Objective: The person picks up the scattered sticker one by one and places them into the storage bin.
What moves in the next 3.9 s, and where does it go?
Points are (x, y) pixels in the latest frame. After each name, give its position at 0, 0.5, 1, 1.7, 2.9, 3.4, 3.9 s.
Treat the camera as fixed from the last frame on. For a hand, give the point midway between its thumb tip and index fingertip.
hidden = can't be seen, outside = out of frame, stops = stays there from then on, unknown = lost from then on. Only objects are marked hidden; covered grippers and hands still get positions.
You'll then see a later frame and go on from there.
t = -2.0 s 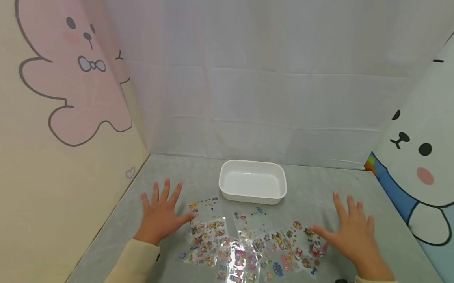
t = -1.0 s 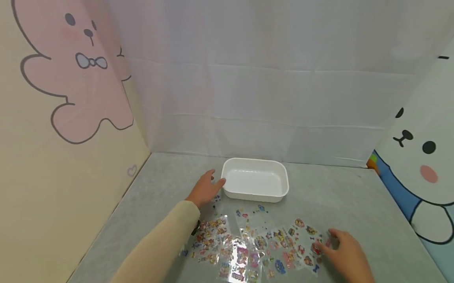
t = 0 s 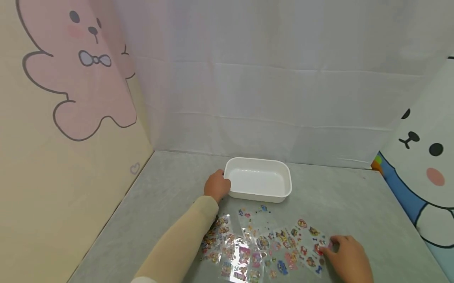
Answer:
clear sticker sheet with puppies and bones: (309, 246) (310, 246) (309, 246) (309, 246) (312, 214) (307, 191) (283, 170)
right hand: (327, 249) (328, 248) (327, 249) (326, 246) (333, 222) (325, 201) (300, 181)

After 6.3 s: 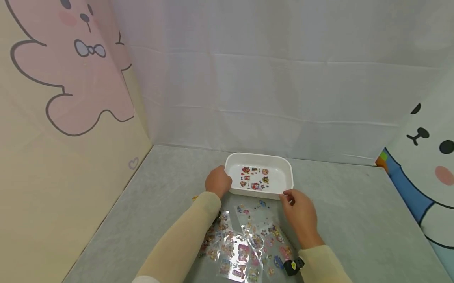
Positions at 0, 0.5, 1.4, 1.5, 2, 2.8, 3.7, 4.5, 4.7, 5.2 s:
clear sticker sheet with blue and pink characters: (276, 246) (276, 246) (274, 249) (273, 249) (273, 249) (273, 249) (272, 246) (267, 240) (267, 234) (273, 209)
right hand: (282, 195) (270, 212) (273, 233) (273, 234) (274, 232) (275, 231) (278, 229) (279, 225) (282, 221) (292, 204)

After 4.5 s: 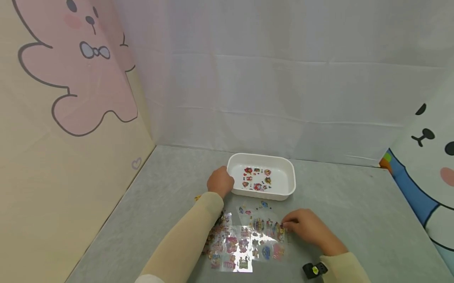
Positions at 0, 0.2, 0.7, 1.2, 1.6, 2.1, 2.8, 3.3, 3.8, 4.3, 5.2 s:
clear sticker sheet with blue and pink characters: (269, 240) (269, 234) (275, 209) (272, 182) (272, 164) (269, 166) (267, 176) (257, 179) stops
right hand: (281, 226) (284, 221) (294, 204) (293, 183) (292, 170) (286, 170) (279, 179) (286, 181) (292, 194) (277, 215) (273, 228)

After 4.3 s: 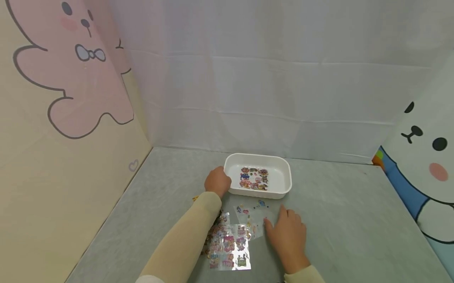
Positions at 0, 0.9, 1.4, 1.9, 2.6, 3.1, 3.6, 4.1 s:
clear sheet with sparse blue stickers: (254, 219) (254, 219) (253, 219) (252, 219) (252, 219) (252, 217) (254, 215) (260, 212)
right hand: (275, 213) (271, 226) (270, 226) (272, 227) (273, 224) (272, 226) (271, 222) (275, 215)

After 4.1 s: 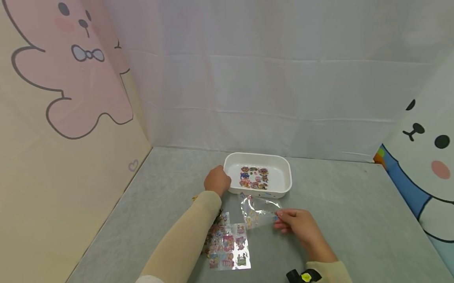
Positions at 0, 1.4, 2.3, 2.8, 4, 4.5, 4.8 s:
clear sheet with sparse blue stickers: (260, 211) (265, 169) (258, 172) (257, 175) hidden hidden hidden
left hand: (224, 175) (223, 175) (223, 175) (223, 176) (224, 173) (208, 176) (199, 187)
right hand: (275, 214) (275, 180) (269, 176) (276, 185) (289, 169) stops

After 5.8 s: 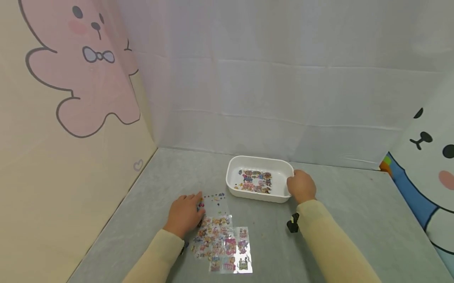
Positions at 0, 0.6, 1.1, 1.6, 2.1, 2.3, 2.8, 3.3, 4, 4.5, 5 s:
clear sheet with tiny blue and orange stickers: (214, 209) (214, 209) (214, 209) (214, 207) (213, 207) (213, 206) (213, 207) (214, 204) (206, 184) (217, 172) (237, 166)
left hand: (201, 202) (200, 206) (199, 206) (198, 204) (197, 204) (198, 206) (196, 207) (194, 201) (188, 187) (200, 178) (218, 170)

